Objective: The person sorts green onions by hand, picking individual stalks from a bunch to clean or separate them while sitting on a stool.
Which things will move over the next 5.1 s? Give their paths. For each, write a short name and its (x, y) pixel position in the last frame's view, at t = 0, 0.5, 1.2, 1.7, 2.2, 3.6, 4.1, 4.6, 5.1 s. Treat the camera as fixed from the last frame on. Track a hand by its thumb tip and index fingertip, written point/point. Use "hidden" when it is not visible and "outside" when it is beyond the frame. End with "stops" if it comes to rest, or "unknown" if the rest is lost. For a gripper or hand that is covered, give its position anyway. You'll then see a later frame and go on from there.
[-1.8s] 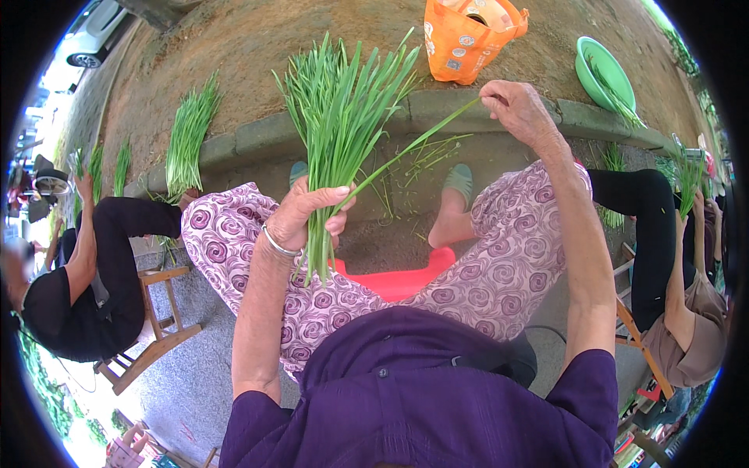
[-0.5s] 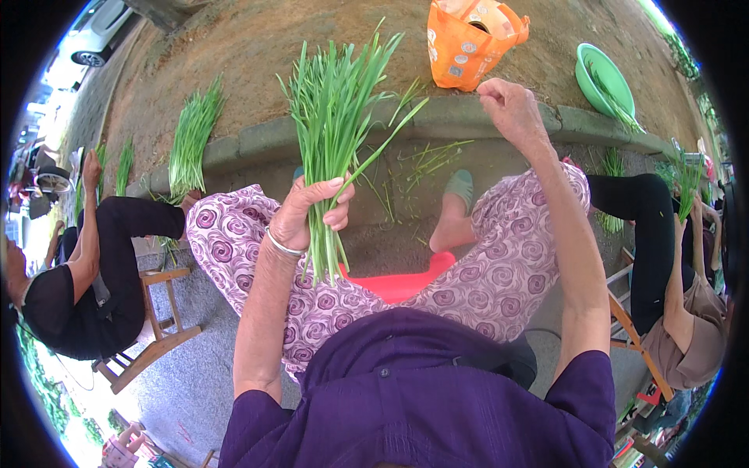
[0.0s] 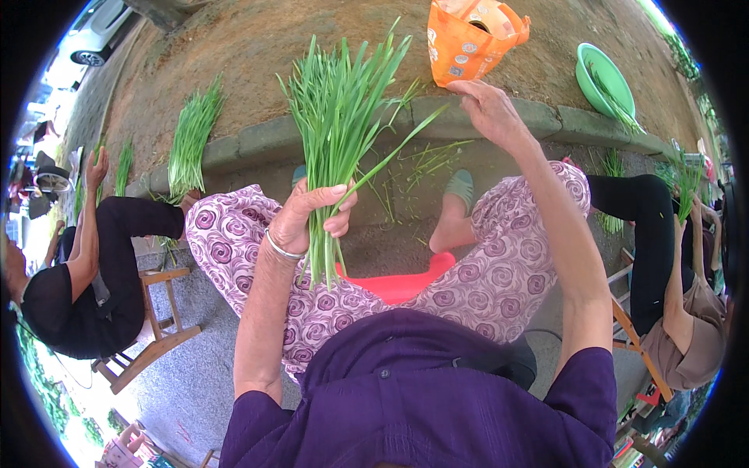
bunch of green onions: (329, 158) (331, 161) (331, 160) (330, 160) (330, 160) (315, 157) (303, 160) (302, 160) (312, 161)
right hand: (466, 97)/(453, 85) (468, 114)/(458, 112) (468, 116)/(465, 117) (469, 111)/(462, 117) (468, 117)/(468, 122) (449, 126)/(446, 130) (362, 199)/(374, 220) (361, 209)/(371, 208) (365, 210)/(372, 222)

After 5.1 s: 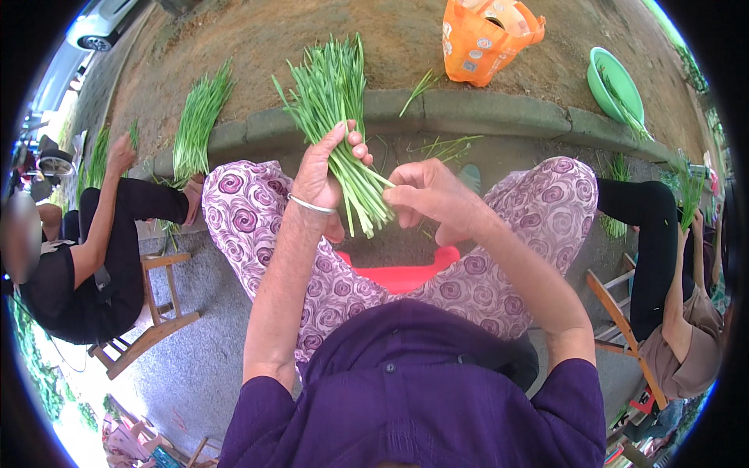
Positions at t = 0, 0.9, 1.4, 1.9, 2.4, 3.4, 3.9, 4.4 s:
bunch of green onions: (332, 143) (324, 139) (339, 134) (333, 138) (304, 132) (310, 139) stops
left hand: (340, 124)/(353, 122) (340, 128)/(341, 129) (331, 119)/(358, 128) (333, 122)/(359, 110) (328, 119)/(333, 117) (305, 118)/(325, 110) (309, 119)/(329, 113) (318, 123)/(332, 118)
right hand: (387, 193)/(392, 206) (368, 213)/(373, 178) (371, 194)/(371, 201) (381, 198)/(366, 215) (429, 137)/(394, 151) (412, 168)/(404, 164) (406, 193)/(404, 185) (403, 190)/(403, 184)

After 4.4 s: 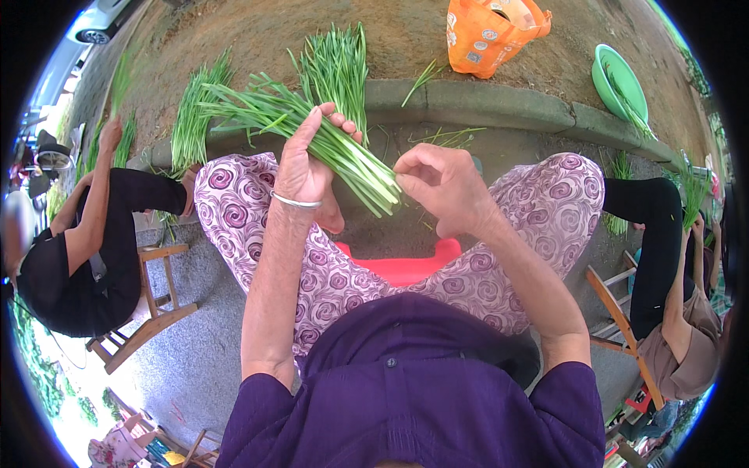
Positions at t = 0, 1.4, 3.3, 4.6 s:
bunch of green onions: (309, 130) (302, 139) (388, 129) (375, 132)
left hand: (315, 111)/(330, 107) (297, 115)/(304, 113) (407, 165)/(416, 167) (396, 160)/(404, 162)
right hand: (403, 181)/(403, 175) (390, 196)/(387, 209) (428, 119)/(427, 126) (438, 114)/(431, 119)

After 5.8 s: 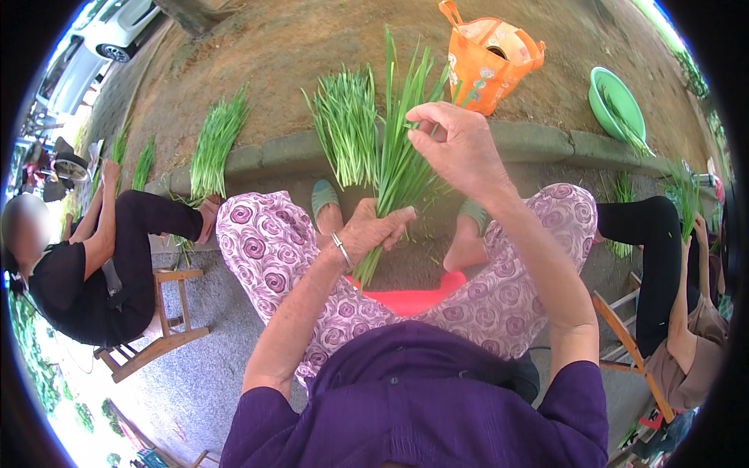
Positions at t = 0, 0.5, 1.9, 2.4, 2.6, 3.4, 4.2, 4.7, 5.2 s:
bunch of green onions: (398, 171) (406, 173) (421, 181) (419, 177) (418, 176) (414, 173) (426, 193) stops
left hand: (414, 212)/(410, 224) (407, 203)/(410, 223) (416, 215)/(404, 226) (415, 210)/(395, 221) (415, 209)/(391, 220) (411, 207)/(395, 213) (413, 217)/(398, 218) (410, 217)/(396, 214) (405, 216)/(390, 212)
right hand: (418, 134)/(418, 121) (440, 125)/(444, 125) (473, 101)/(469, 106) (505, 134)/(514, 135) (506, 133)/(515, 136) (530, 119)/(528, 127) (461, 141)/(456, 136) (460, 164)/(468, 166) (499, 141)/(501, 142)

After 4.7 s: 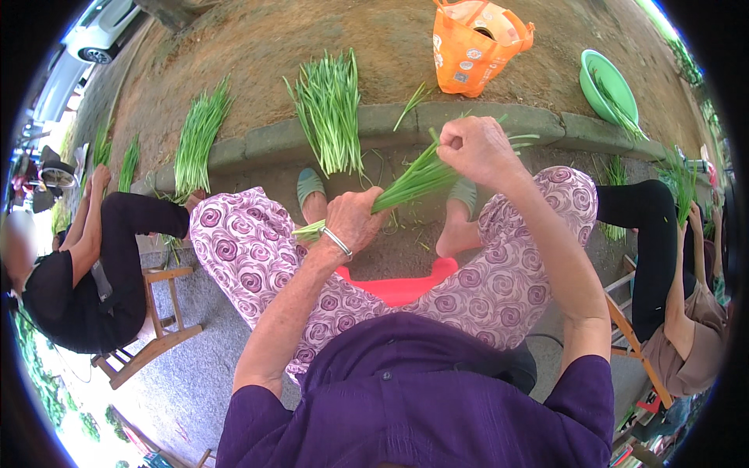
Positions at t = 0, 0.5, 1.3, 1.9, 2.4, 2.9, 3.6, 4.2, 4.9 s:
bunch of green onions: (412, 183) (412, 181) (412, 183) (412, 181) (399, 163) (399, 173) (384, 178) (391, 167) (353, 159)
left hand: (393, 205)/(379, 203) (389, 204)/(373, 201) (386, 206)/(375, 200) (385, 205)/(373, 200) (387, 191)/(367, 194) (384, 192)/(367, 188) (368, 193)/(361, 178) (377, 187)/(363, 182) (365, 156)/(386, 175)
right hand: (444, 148)/(453, 150) (486, 123)/(487, 124) (481, 126)/(483, 125) (489, 122)/(491, 119) (510, 117)/(508, 123) (484, 114)/(476, 107) (442, 144)/(446, 154) (460, 140)/(463, 140) (465, 121)/(463, 125)

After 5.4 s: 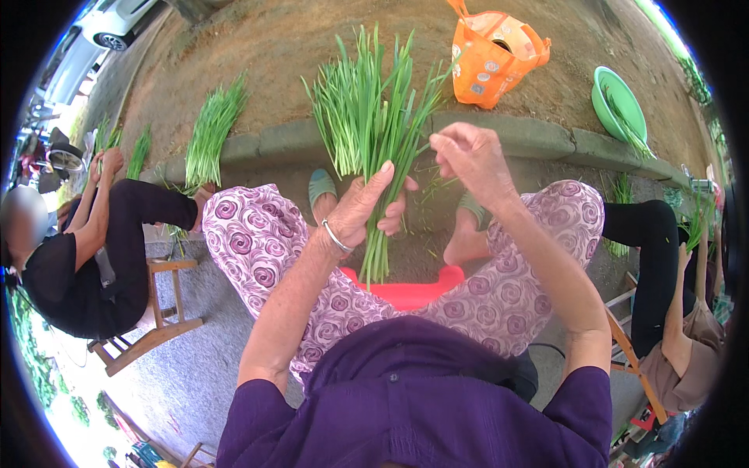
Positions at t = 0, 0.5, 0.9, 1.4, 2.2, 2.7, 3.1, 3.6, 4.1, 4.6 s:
bunch of green onions: (384, 154) (395, 158) (372, 161) (385, 163) (377, 163) (363, 159) (359, 158) (354, 155) (360, 158) (362, 157)
left hand: (388, 164)/(412, 190) (399, 177)/(415, 203) (382, 165)/(402, 189) (402, 188)/(401, 205) (394, 184)/(393, 199) (383, 177)/(383, 191) (375, 170)/(374, 185) (368, 167)/(368, 183) (376, 173)/(377, 187) (383, 176)/(383, 190)
right hand: (433, 141)/(430, 146) (442, 135)/(439, 134) (450, 137)/(448, 145) (452, 130)/(446, 132) (464, 133)/(450, 130) (438, 173)/(441, 171) (443, 158)/(443, 154) (437, 145)/(442, 144) (447, 128)/(452, 135) (449, 132)/(445, 127)

